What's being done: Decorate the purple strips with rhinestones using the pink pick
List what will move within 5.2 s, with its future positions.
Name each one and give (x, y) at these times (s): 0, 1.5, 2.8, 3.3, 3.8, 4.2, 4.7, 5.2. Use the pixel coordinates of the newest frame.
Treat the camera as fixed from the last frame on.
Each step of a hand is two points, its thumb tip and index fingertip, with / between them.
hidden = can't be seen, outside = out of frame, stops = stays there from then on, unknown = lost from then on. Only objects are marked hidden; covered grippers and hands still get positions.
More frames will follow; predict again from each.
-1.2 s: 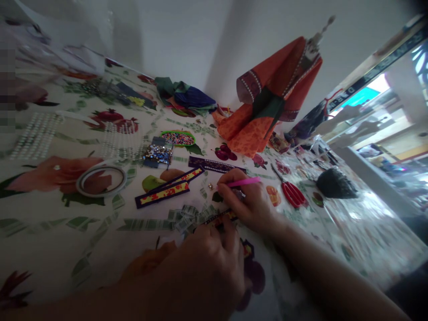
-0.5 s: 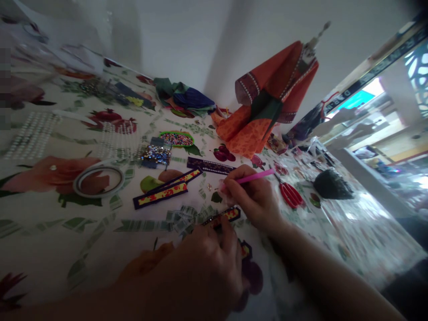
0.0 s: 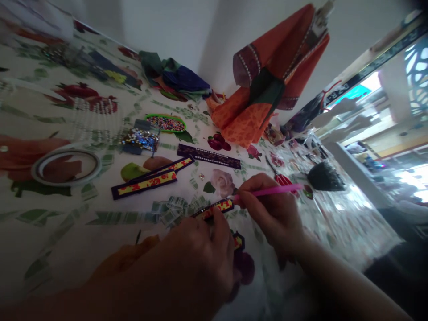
pink rhinestone pick: (269, 192) (259, 199) (239, 168) (237, 171) (235, 172) (235, 170) (268, 172) (263, 193)
right hand: (241, 192)/(240, 196) (234, 201)/(230, 201) (214, 175)/(214, 180) (212, 176)/(211, 181) (210, 177)/(210, 181) (211, 176)/(210, 181) (236, 179)/(234, 186) (238, 195)/(236, 198)

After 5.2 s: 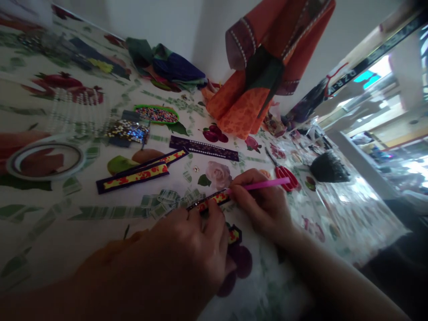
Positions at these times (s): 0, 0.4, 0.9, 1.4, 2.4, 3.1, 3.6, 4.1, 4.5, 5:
pink rhinestone pick: (260, 185) (260, 188) (258, 188) (255, 189) (270, 199) (286, 211) (306, 235) (273, 218) (255, 214) (257, 213)
left hand: (212, 242)/(221, 220) (216, 246)/(222, 227) (223, 245)/(221, 218) (227, 243)/(220, 218) (231, 245)/(220, 219) (251, 278)/(228, 257) (249, 272)/(230, 246) (239, 248)/(227, 212) (241, 250)/(224, 209) (248, 270)/(231, 231)
right hand: (233, 188)/(232, 191) (232, 191)/(230, 193) (231, 190)/(229, 193) (230, 191)/(227, 192) (239, 197)/(235, 201) (248, 206)/(241, 208) (256, 223)/(248, 224) (247, 204)/(233, 197) (234, 203)/(220, 201) (235, 203)/(223, 197)

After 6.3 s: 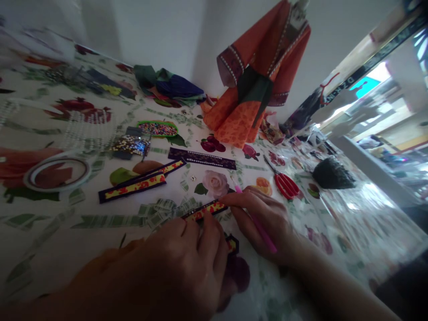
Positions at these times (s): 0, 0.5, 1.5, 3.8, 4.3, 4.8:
pink rhinestone pick: (257, 222) (256, 203) (227, 167) (250, 164) (254, 189) (254, 199)
left hand: (236, 266)/(218, 235) (232, 268)/(217, 232) (228, 271)/(217, 241) unknown
right hand: (234, 210)/(222, 205) (246, 199)/(234, 178) (205, 172)/(205, 179) (221, 172)/(221, 182) (230, 191)/(230, 197) (228, 203)/(227, 202)

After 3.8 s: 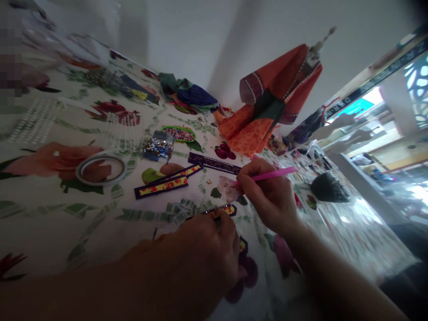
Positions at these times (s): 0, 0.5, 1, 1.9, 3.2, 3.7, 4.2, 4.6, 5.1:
pink rhinestone pick: (267, 175) (267, 196) (267, 205) (273, 215) (264, 209) (264, 209) (266, 207) (280, 213) (261, 214)
right hand: (240, 179)/(240, 188) (245, 197)/(244, 202) (242, 207)/(241, 206) (246, 213)/(244, 211) (242, 209)/(240, 209) (242, 208)/(240, 208) (243, 207)/(242, 207) (251, 208)/(249, 208) (242, 204)/(237, 199)

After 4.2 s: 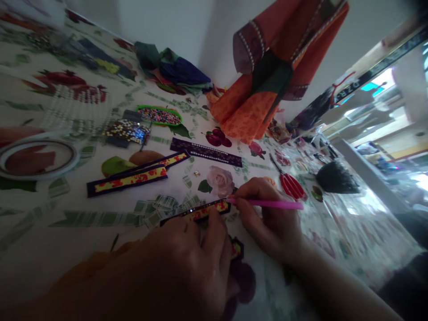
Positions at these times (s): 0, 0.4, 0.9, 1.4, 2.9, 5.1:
pink rhinestone pick: (266, 203) (284, 211) (259, 211) (246, 201) (277, 230) (235, 156)
left hand: (220, 250)/(223, 226) (241, 262)/(227, 228) (239, 262)/(223, 227) (230, 259)/(221, 230) (234, 265)/(228, 224) unknown
right hand: (238, 203)/(236, 203) (247, 204)/(244, 204) (237, 200)/(230, 193) (222, 195)/(221, 186) (247, 210)/(236, 210) (207, 163)/(209, 173)

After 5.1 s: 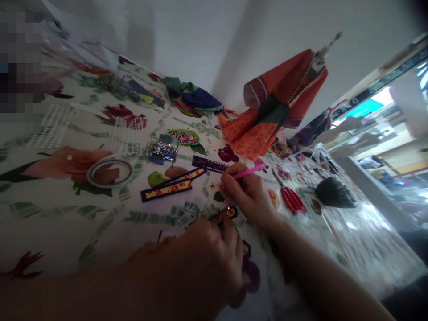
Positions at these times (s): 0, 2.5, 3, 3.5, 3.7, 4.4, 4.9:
pink rhinestone pick: (245, 173) (253, 173) (277, 176) (262, 188) (263, 188) (276, 198) (272, 206)
right hand: (223, 177)/(224, 185) (230, 174)/(230, 184) (261, 173)/(258, 184) (258, 181)/(258, 191) (263, 180)/(262, 186) (251, 198)/(247, 201) (246, 206)/(245, 206)

